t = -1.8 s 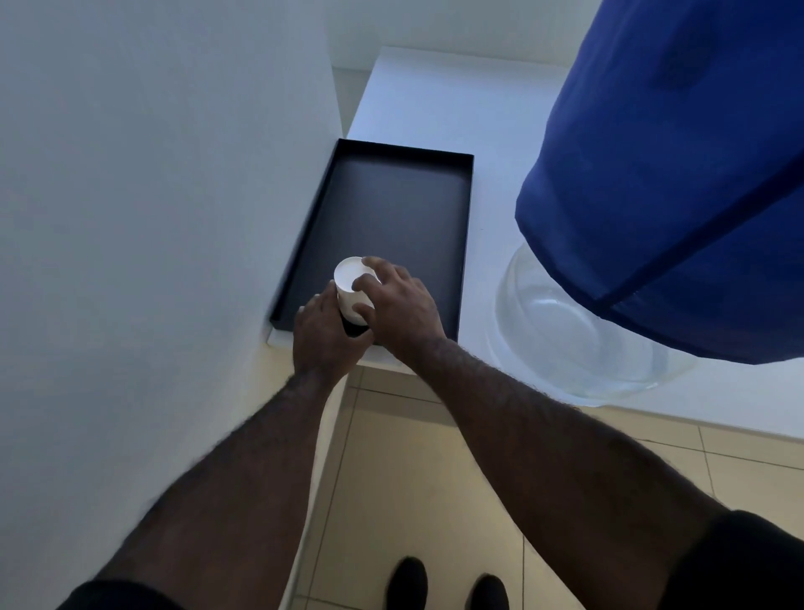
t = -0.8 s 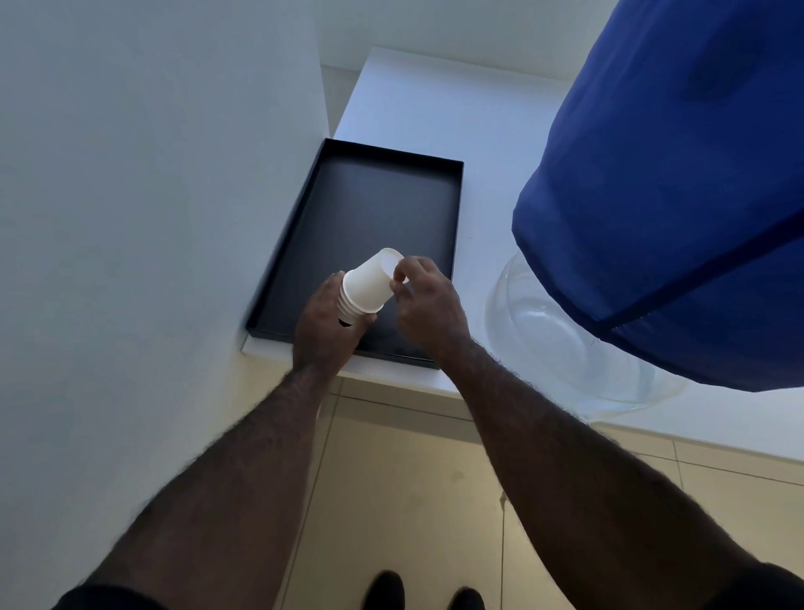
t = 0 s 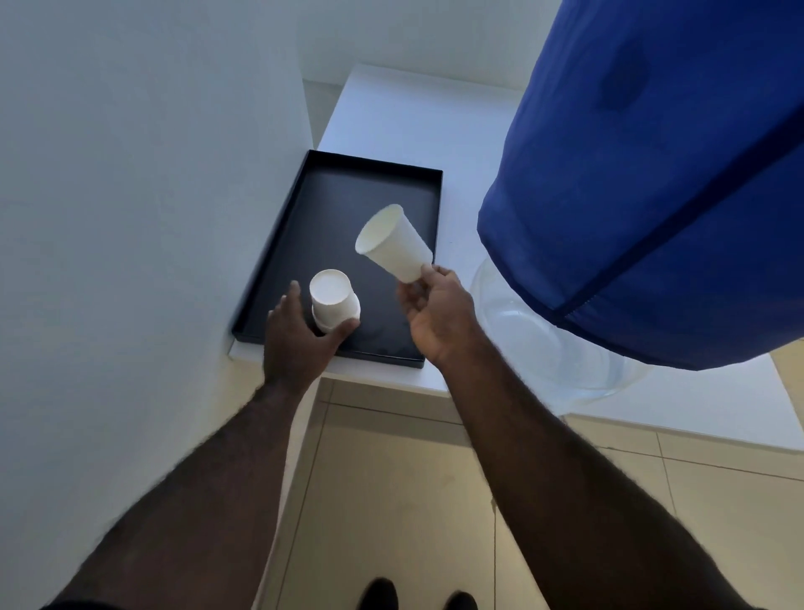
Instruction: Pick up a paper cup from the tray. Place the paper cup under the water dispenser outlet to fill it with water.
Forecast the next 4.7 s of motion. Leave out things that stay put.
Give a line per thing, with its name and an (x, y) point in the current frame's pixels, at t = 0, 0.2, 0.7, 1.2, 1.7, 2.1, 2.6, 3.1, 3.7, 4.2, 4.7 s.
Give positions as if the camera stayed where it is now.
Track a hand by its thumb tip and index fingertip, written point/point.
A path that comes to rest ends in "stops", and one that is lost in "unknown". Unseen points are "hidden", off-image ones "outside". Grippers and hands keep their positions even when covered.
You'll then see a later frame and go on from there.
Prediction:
white paper cup: (394, 244) (395, 268) (413, 324) (484, 424) (533, 499) (537, 502) (534, 494) (532, 464) (538, 451) stops
left hand: (354, 317)/(302, 287) (357, 293)/(305, 256) (437, 337)/(397, 288) (510, 452)/(477, 384) (555, 528)/(542, 464) (554, 536)/(545, 469) (572, 501)/(540, 438) (553, 470)/(549, 433) (553, 461)/(547, 432) (570, 436)/(556, 427) (574, 437)/(556, 427)
right hand: (421, 269)/(418, 266) (419, 301)/(408, 295) (441, 353)/(417, 347) (500, 425)/(467, 418) (552, 505)/(520, 478) (508, 533)/(542, 482) (512, 512)/(539, 480) (502, 476)/(547, 442) (506, 456)/(550, 428) stops

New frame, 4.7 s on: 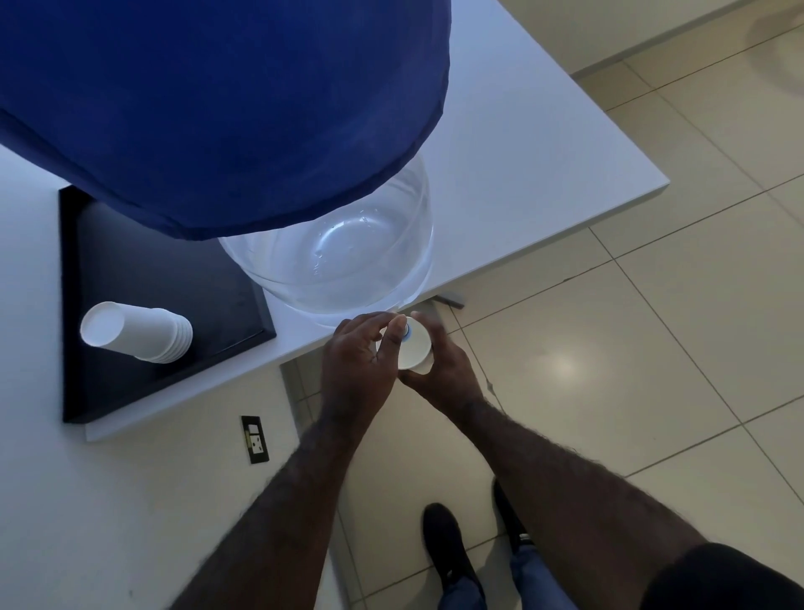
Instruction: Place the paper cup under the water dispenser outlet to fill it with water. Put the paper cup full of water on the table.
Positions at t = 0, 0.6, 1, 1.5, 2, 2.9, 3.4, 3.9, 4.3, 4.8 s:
white paper cup: (411, 345) (412, 342) (412, 344) (413, 346) (412, 348) (413, 346) (415, 346) (420, 344) (440, 367) (495, 281)
left hand: (400, 317)/(397, 315) (401, 320)/(396, 315) (398, 317)/(396, 315) (398, 320)/(394, 314) (397, 318)/(395, 312) (397, 318)/(393, 311) (398, 322)/(393, 317) (409, 356)/(403, 333) (409, 354)/(405, 330) (414, 355)/(410, 332)
right hand: (388, 366)/(412, 316) (387, 364)/(412, 312) (389, 366)/(414, 314) (389, 367)/(414, 317) (389, 368)/(416, 317) (389, 366)/(416, 316) (390, 369)/(415, 320) (393, 363)/(422, 315) (421, 389)/(451, 340) (461, 303)/(521, 251)

